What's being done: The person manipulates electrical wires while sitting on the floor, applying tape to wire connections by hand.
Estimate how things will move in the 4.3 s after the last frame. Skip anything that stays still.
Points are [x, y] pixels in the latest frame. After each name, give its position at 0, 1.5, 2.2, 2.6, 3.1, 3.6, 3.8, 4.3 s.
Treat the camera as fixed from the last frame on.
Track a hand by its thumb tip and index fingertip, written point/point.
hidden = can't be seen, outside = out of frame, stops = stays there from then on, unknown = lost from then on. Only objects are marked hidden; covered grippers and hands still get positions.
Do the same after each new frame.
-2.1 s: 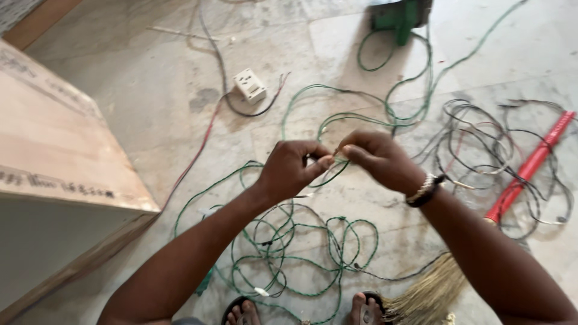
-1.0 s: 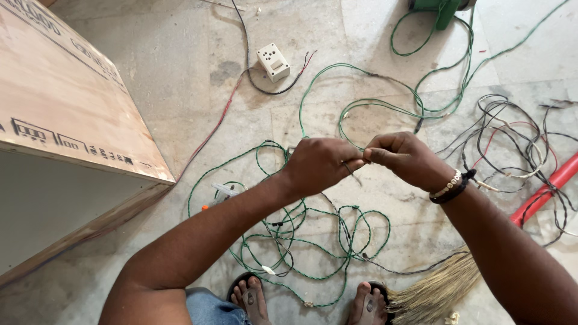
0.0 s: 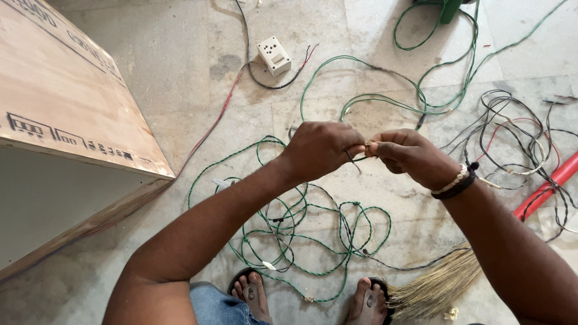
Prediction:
green electrical wire: [343, 117] [350, 169] [356, 163] [357, 158] [354, 163] [359, 149] [366, 156] [373, 152]
black electrical wire: [353, 162] [306, 186] [349, 158] [312, 189] [317, 189] [318, 196] [323, 184] [316, 193]
left hand: [363, 151]/[358, 146] [359, 150]/[357, 154] [361, 154]/[357, 150] [356, 129]/[356, 131] [368, 144]/[365, 134] [369, 152]/[371, 143] [367, 146]/[375, 148] [367, 148]/[368, 148]
right hand: [374, 144]/[368, 156] [368, 152]/[367, 142] [373, 147]/[369, 158] [376, 145]/[374, 138] [365, 148]/[366, 141] [368, 149]/[371, 140] [373, 142]/[380, 137] [375, 144]/[377, 148]

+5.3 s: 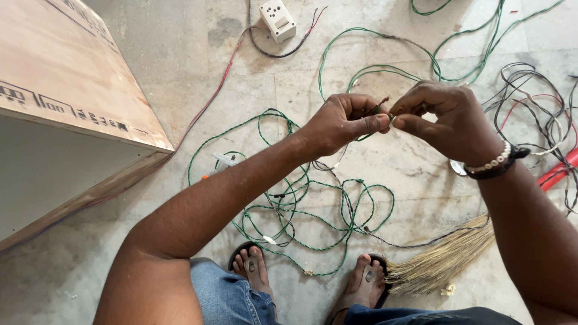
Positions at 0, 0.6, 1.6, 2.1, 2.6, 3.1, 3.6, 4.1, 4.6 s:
green electrical wire: [388, 118] [390, 126] [350, 138] [352, 96] [345, 140] [352, 94] [364, 116] [369, 123] [365, 133]
left hand: [385, 121]/[387, 120] [388, 131]/[386, 128] [373, 121]/[373, 118] [370, 133]/[368, 123] [369, 121]/[367, 119] [367, 128]/[367, 118] [368, 123]/[366, 122] [366, 125]/[363, 119] [366, 140]/[366, 133]
right hand: [398, 121]/[398, 113] [397, 126]/[397, 124] [378, 120]/[384, 112] [382, 119]/[376, 130] [374, 124]/[377, 112] [384, 123]/[376, 135] [380, 123]/[380, 122] [382, 122]/[376, 115] [381, 129]/[380, 141]

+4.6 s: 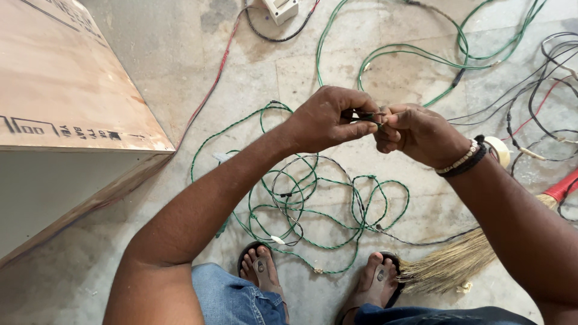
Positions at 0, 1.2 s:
green electrical wire: [372, 121] [375, 48]
black electrical wire: [323, 159] [337, 94]
left hand: [373, 131]/[373, 122] [361, 39]/[370, 40]
right hand: [391, 116]/[390, 129] [406, 21]/[393, 25]

